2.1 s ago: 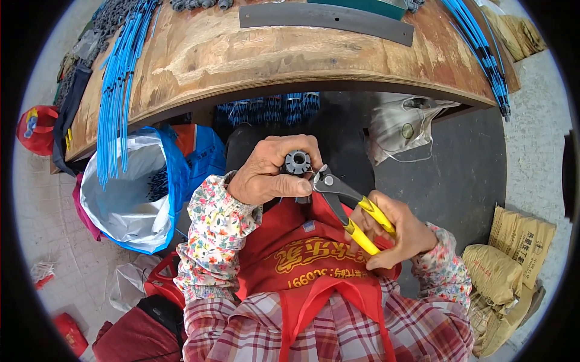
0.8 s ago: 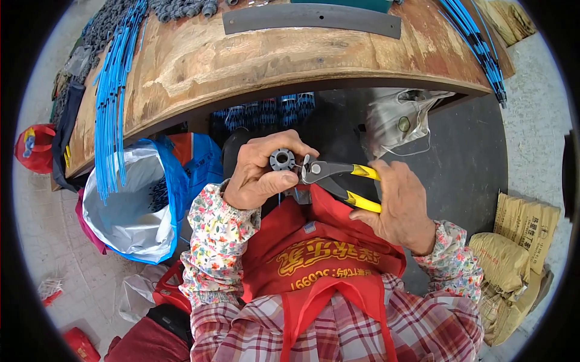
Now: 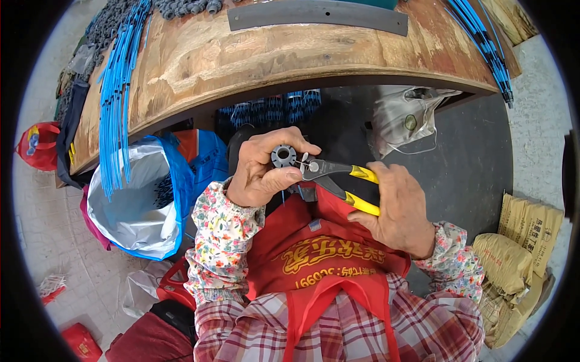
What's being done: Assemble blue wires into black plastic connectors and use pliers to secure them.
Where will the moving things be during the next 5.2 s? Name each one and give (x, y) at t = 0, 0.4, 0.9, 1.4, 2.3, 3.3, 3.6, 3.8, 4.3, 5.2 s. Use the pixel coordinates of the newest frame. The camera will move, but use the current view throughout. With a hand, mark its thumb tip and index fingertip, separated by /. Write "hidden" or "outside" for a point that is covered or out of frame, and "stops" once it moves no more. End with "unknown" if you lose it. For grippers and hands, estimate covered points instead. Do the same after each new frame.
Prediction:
yellow-handled pliers: (349, 184) (335, 212) (343, 190) (328, 207) (335, 199) (351, 182) (345, 182) (345, 183) (343, 179) (333, 185)
left hand: (303, 183)/(309, 155) (291, 192)/(310, 163) (295, 179)/(307, 153) (284, 187)/(301, 166) (275, 172)/(299, 163) (282, 133)/(311, 149) (269, 129)/(305, 145) (272, 130)/(307, 149) (269, 124)/(304, 140) (271, 127)/(298, 142)
right hand: (357, 218)/(371, 185) (361, 250)/(356, 222) (351, 217)/(366, 188) (341, 241)/(341, 228) (353, 224)/(348, 228) (364, 212)/(369, 211) (360, 209)/(367, 210) (360, 208)/(367, 209) (356, 209)/(365, 209) (338, 217)/(351, 206)

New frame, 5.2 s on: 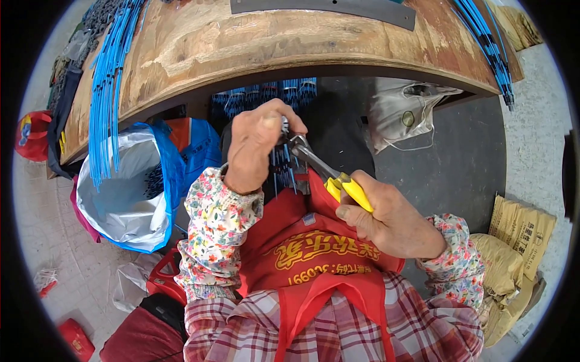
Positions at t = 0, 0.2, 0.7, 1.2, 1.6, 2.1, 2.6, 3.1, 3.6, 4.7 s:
yellow-handled pliers: (334, 178) (331, 179) (341, 181) (332, 144) (326, 31) (333, 32) stops
blue umbrella rib assembly: (283, 156) (279, 158) (287, 161) (272, 150) (271, 161) (114, 148) (363, 209) (434, 166) (311, 149) (205, 193)
left hand: (274, 113)/(299, 132) (254, 114)/(293, 131) (281, 132)/(304, 136) (264, 116)/(261, 107) (240, 128)/(234, 128) unknown
right hand: (338, 212)/(351, 201) (336, 214)/(348, 202) (342, 218)/(356, 205) (338, 178)/(347, 162) (355, 56)/(355, 36) (277, 230)/(276, 219) (351, 261)/(387, 162) (361, 192)/(377, 168) (299, 217)/(313, 156) (265, 201)/(270, 189)

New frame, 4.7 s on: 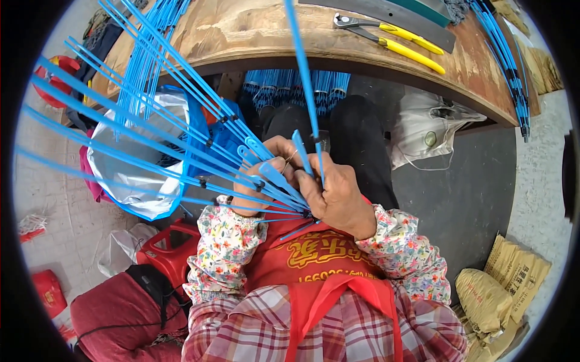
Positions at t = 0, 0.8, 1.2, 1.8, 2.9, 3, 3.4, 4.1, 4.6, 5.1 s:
blue umbrella rib assembly: (236, 158) (259, 149) (278, 130) (300, 117) (281, 118) (280, 124) (252, 121) (224, 163) (216, 174) (207, 181)
gray notched plastic connector: hidden hidden hidden hidden hidden outside (313, 118) (299, 169) (288, 176) (272, 176)
left hand: (277, 155)/(289, 154) (293, 176)/(304, 169) (295, 163)/(299, 164) (296, 141)/(305, 147) (286, 146)/(293, 146) (282, 149)/(289, 148) (260, 141)/(282, 143) (268, 172)/(281, 174) (275, 179)/(288, 168) (257, 179)/(274, 166)
right hand: (294, 178)/(302, 167) (304, 191)/(315, 180) (317, 185)/(324, 178) (372, 5)/(373, 23) outside outside (332, 128)/(322, 120) (312, 183)/(311, 172) (309, 186)/(306, 178) (292, 193)/(294, 188)

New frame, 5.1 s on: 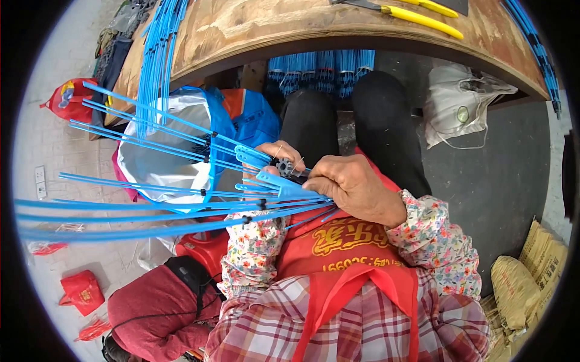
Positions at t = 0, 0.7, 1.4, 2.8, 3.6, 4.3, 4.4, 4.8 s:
blue umbrella rib assembly: (222, 179) (212, 192) (220, 201) (236, 156) (303, 151) (326, 146) stops
gray notched plastic connector: (288, 168) (277, 178) (284, 180) (310, 164) (337, 161) (342, 164) (342, 166) (344, 180)
left hand: (271, 173)/(289, 159) (261, 181)/(278, 164) (269, 195)/(287, 166) (301, 175)/(306, 127) (342, 186)/(328, 136) (346, 180)/(328, 154) (348, 184)/(327, 151) (339, 202)/(337, 137)
right hand: (309, 185)/(312, 180) (288, 198)/(300, 191) (297, 194)/(313, 188) (315, 173)/(318, 153) (339, 175)/(332, 159) (343, 174)/(332, 155) (344, 175)/(333, 157) (350, 185)/(339, 169)

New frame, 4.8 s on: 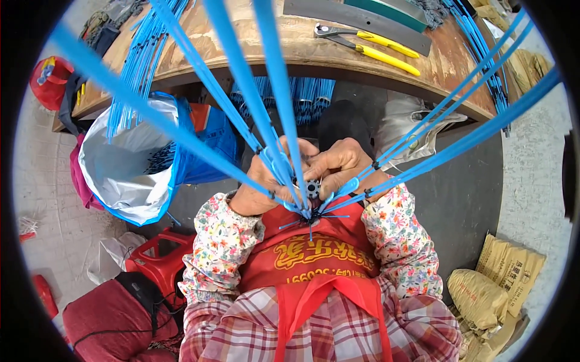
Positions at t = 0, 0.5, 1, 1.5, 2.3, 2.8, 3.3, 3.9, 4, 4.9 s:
blue umbrella rib assembly: (299, 158) (307, 141) (338, 145) (328, 151) (369, 151) (366, 153) (344, 156) (378, 159) (383, 162) (419, 189)
gray notched plastic connector: (312, 188) (309, 164) (325, 174) (317, 176) (352, 174) (345, 183) (331, 184) hidden hidden (373, 196)
left hand: (308, 206)/(306, 151) (320, 178)/(306, 133) (336, 189)/(318, 142) (328, 193)/(308, 141) (347, 199)/(341, 183) (343, 194)/(331, 181) (327, 190)/(318, 190) (328, 202)/(336, 191) (328, 198)/(340, 189) (363, 210)/(354, 209)
right hand: (317, 193)/(306, 179) (347, 161)/(348, 144) (335, 195)/(345, 161) (320, 185)/(322, 163) (346, 186)/(349, 163) (339, 200)/(346, 171) (325, 198)/(333, 175) (351, 187)/(355, 164) (359, 186)/(359, 161) (378, 211)/(375, 185)

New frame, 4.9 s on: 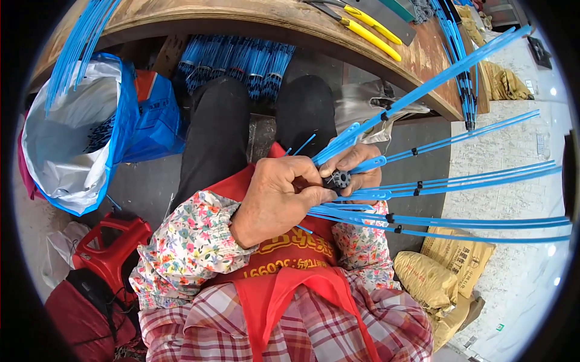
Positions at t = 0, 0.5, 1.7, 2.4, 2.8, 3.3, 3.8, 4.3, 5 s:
yellow-handled pliers: (350, 18) (350, 18) (350, 18) (350, 18) (350, 18) (350, 18) (350, 18) (350, 18) (403, 38)
blue umbrella rib assembly: (390, 176) (374, 166) (305, 61) (235, 63) (305, 112) (315, 110) (318, 104) (171, 81) (164, 100)
gray notched plastic connector: (338, 180) (322, 182) (276, 98) (235, 107) (269, 138) (277, 141) (279, 132) (246, 130) (191, 129)
left hand: (325, 195)/(316, 194) (307, 179)/(288, 177) (281, 144)/(254, 98) (249, 109)/(245, 97) (283, 155)/(280, 137) (286, 159)/(284, 147) (295, 152)/(286, 139) (184, 101)/(209, 96) (192, 153)/(234, 127)
right hand: (343, 197)/(342, 169) (328, 198)/(326, 173) (273, 107)/(289, 88) (250, 173)/(262, 110) (308, 143)/(304, 125) (294, 160)/(298, 142) (294, 135)/(300, 131) (380, 74)/(381, 65) (387, 69)/(394, 70)

